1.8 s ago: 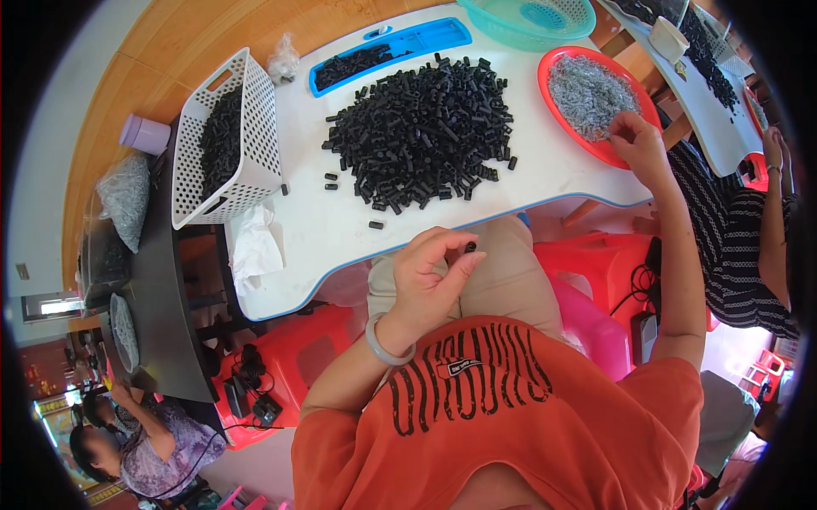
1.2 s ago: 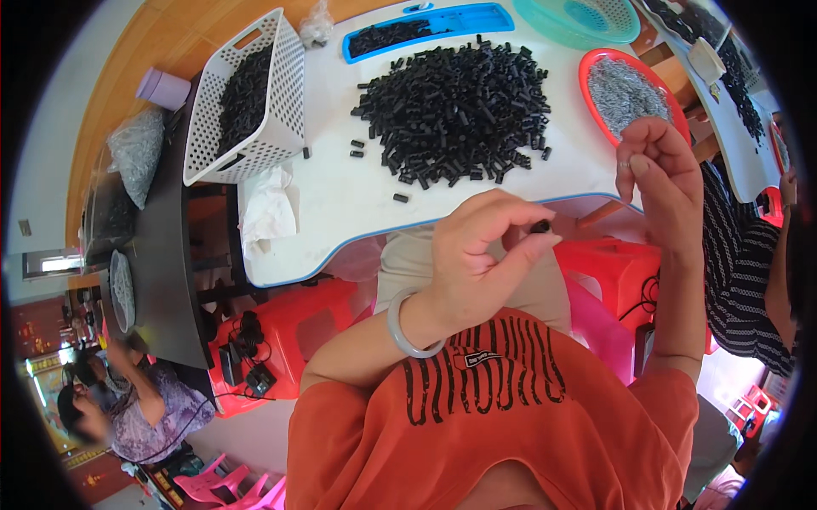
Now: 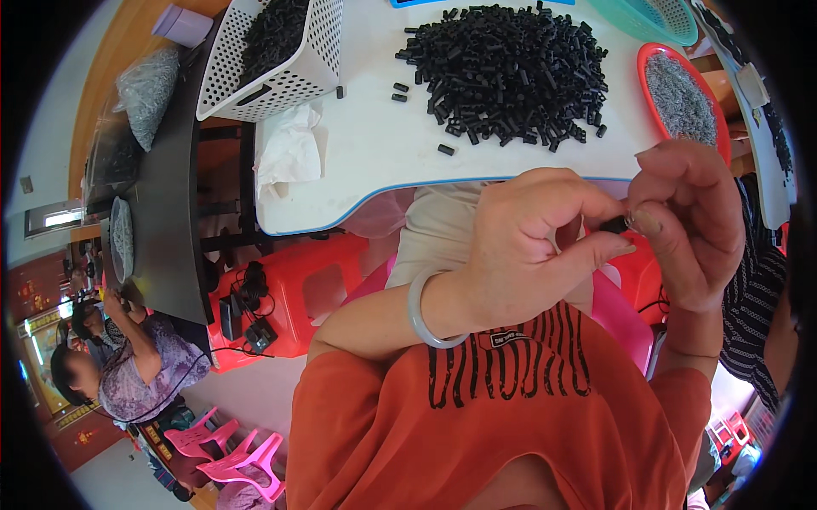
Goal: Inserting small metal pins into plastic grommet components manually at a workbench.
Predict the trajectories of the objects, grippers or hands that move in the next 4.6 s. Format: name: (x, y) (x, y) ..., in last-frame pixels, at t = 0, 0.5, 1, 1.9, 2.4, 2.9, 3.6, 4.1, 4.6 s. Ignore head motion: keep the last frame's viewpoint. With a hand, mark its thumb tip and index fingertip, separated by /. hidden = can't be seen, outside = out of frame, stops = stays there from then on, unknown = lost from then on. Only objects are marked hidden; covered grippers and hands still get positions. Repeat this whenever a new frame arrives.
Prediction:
black plastic sleeve: (614, 224) (605, 222) (591, 215) (507, 191) (506, 206) (498, 213) (488, 209) (486, 207) (490, 216)
small metal spring pin: (629, 221) (614, 219) (595, 215) hidden hidden hidden hidden hidden hidden
black plastic sleeve: (340, 92) (340, 92) (340, 92) (340, 92) (340, 92) (338, 88) (395, 84) (394, 91) (394, 91)
left hand: (612, 252)/(609, 227) (602, 245)/(598, 223) (584, 247)/(591, 214) (514, 209)/(513, 185) (509, 223)/(505, 201) (504, 229)/(499, 208) (495, 227)/(491, 207) (494, 222)/(488, 201) (497, 230)/(493, 210)
right hand: (640, 215)/(646, 146) (627, 211)/(628, 151) (647, 192)/(641, 148) (707, 344)/(711, 326) (453, 91)/(428, 79) (360, 114)/(342, 108) (428, 107)/(419, 107) (572, 155)/(577, 147) (556, 153)/(571, 153)

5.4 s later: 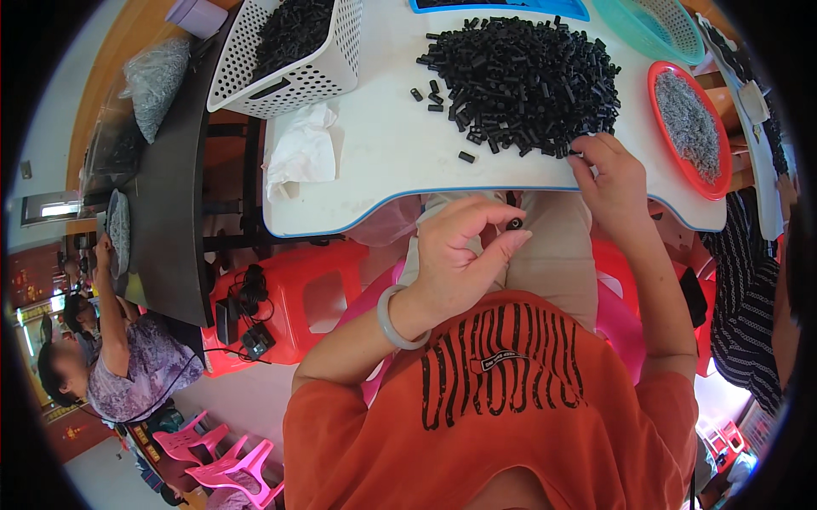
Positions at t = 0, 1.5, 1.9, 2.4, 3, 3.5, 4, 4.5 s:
black plastic sleeve: (513, 224) (518, 226) (527, 239) (536, 257) stops
black plastic plunger: hidden hidden (578, 175) (560, 234) (550, 258) (547, 253) (549, 245) (544, 253)
left hand: (520, 239)/(517, 218) (521, 241)/(521, 220) (527, 261)/(532, 238) (536, 281)/(543, 247) (530, 296)/(533, 270) (532, 284)/(528, 269) stops
right hand: (577, 163)/(578, 152) (573, 164)/(569, 152) (589, 163)/(567, 158) (581, 235)/(553, 214) (557, 268)/(546, 240) (552, 262)/(544, 235) (558, 248)/(549, 225) (547, 264)/(545, 242)

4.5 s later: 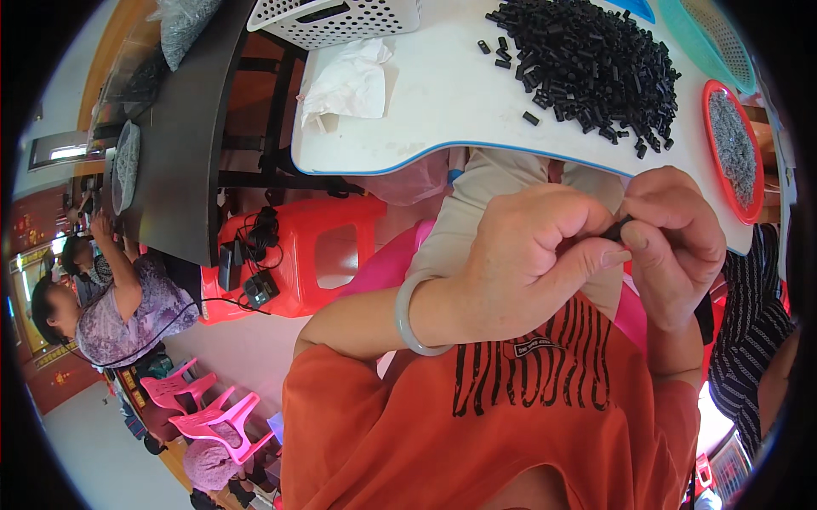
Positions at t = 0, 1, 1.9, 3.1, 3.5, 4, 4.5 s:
black plastic sleeve: (611, 233) (613, 223) (602, 227) outside hidden hidden hidden
black plastic plunger: (625, 223) (626, 209) (609, 225) outside hidden hidden hidden
black plastic sleeve: (530, 119) (530, 119) (530, 119) (530, 119) (530, 119) (539, 121) (603, 178)
left hand: (610, 255)/(599, 243) (606, 248)/(597, 237) (596, 244)/(603, 232) outside (440, 12)/outside (536, 136)/(545, 121) (603, 194)/(612, 164)
right hand: (625, 236)/(629, 211) (656, 206)/(621, 195) (615, 217)/(592, 240) (623, 193)/(626, 211) (675, 167)/(677, 160) (665, 163)/(667, 155) (727, 173)/(731, 169)

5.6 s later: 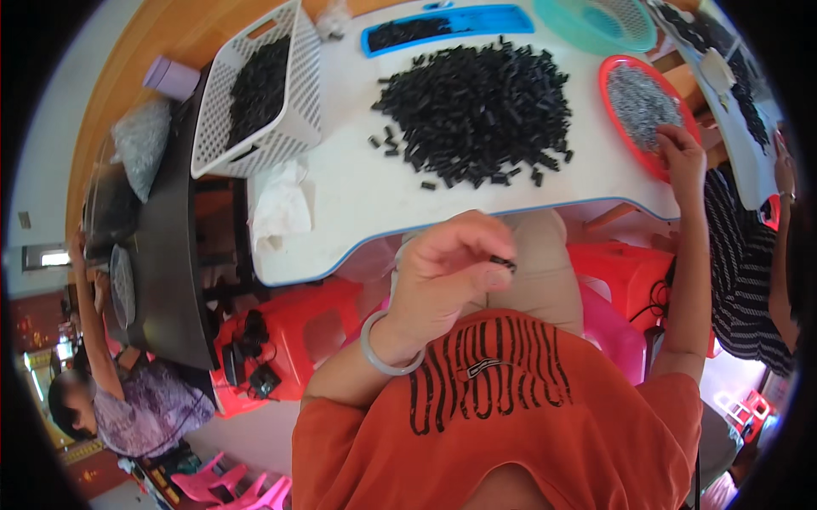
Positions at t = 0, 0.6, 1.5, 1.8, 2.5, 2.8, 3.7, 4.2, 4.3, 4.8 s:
black plastic sleeve: (503, 263) (505, 255) (507, 247) (507, 252) (509, 256) (517, 254) (545, 278) (528, 275) (519, 272) (471, 278)
small metal spring pin: hidden hidden hidden hidden hidden hidden (566, 270) (528, 269) (521, 269) (475, 277)
left hand: (502, 273)/(502, 252) (504, 258)/(515, 245) (503, 259)/(515, 246) (508, 261)/(516, 249) (507, 269)/(518, 249) (515, 268)/(524, 233) (535, 297)/(543, 253) (521, 294)/(529, 264) (512, 291)/(520, 263) (469, 299)/(473, 273)
right hand: (658, 140)/(656, 133) (653, 157)/(656, 152) (657, 152)/(660, 149) (655, 151)/(658, 151) (661, 141)/(662, 131) (663, 131)/(660, 124) (580, 278)/(569, 252) (549, 296)/(528, 269) (534, 301)/(508, 274) (384, 137)/(384, 128)

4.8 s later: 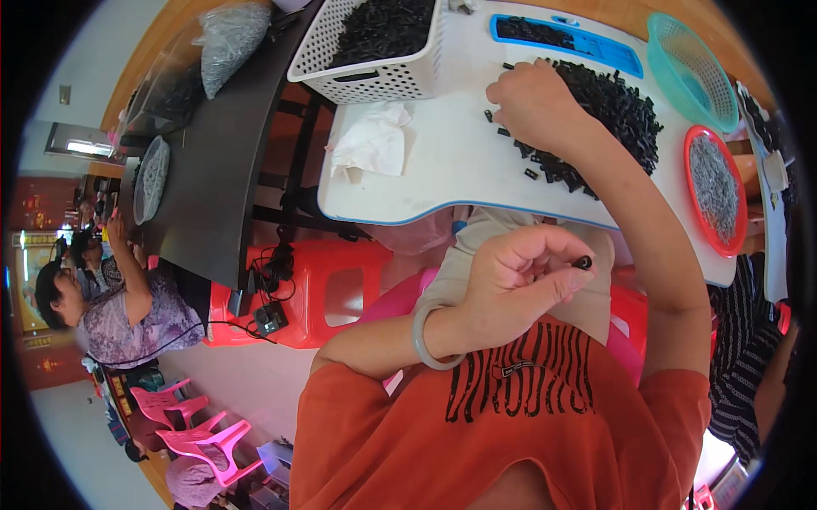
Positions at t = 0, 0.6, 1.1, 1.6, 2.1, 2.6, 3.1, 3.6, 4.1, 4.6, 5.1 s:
black plastic sleeve: (582, 263) (595, 290) (594, 289) (592, 285) (450, 136) (460, 136) (490, 148) (552, 220) (555, 238) stops
black plastic plunger: hidden hidden hidden hidden hidden hidden (528, 134) (566, 202) (565, 222) (552, 233) (568, 226)
left hand: (574, 281)/(585, 259) (588, 302)/(594, 289) (590, 301)/(594, 290) (587, 297)/(592, 284) (462, 145)/(455, 132) (465, 145)/(459, 133) (494, 161)/(489, 149) (542, 242)/(549, 209) (545, 262)/(546, 230) (537, 263)/(534, 242) (543, 262)/(544, 233)
right hand: (503, 116)/(505, 108) (510, 125)/(506, 122) (521, 127)/(518, 125) (517, 117)/(510, 111) (506, 96)/(499, 92) (490, 124)/(483, 122) (538, 128)/(519, 120) (582, 208)/(563, 182) (570, 233)/(563, 206) (561, 252)/(557, 234) (635, 208)/(575, 212)

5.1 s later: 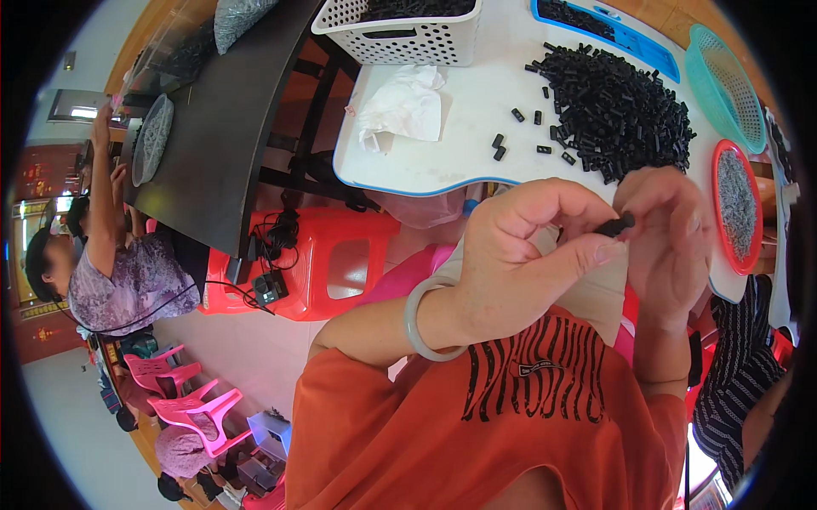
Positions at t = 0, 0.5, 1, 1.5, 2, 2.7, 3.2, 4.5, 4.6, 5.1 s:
black plastic sleeve: (609, 229) (606, 226) (600, 226) (598, 233) (593, 237) outside hidden hidden hidden hidden
black plastic plunger: (625, 221) (619, 216) (606, 218) (607, 226) (600, 235) outside hidden hidden hidden hidden
black plastic sleeve: (518, 115) (518, 115) (518, 115) (518, 115) (518, 115) (518, 115) (518, 116) (639, 248) (640, 253) (624, 244)
left hand: (596, 255)/(600, 224) (599, 249)/(604, 228) (590, 250)/(589, 228) (598, 252)/(594, 233) (595, 254)/(591, 237) outside (506, 130)/(512, 112) (630, 271)/(648, 243) (633, 272)/(653, 246) (618, 263)/(633, 240)
right hand: (696, 215)/(631, 206) (668, 219)/(636, 190) (615, 226)/(603, 202) (605, 227)/(588, 247) (604, 228)/(596, 249) (533, 254)/(526, 255) (509, 285)/(513, 274) (731, 220)/(734, 220) (734, 241)/(738, 242) (729, 240)/(729, 234)

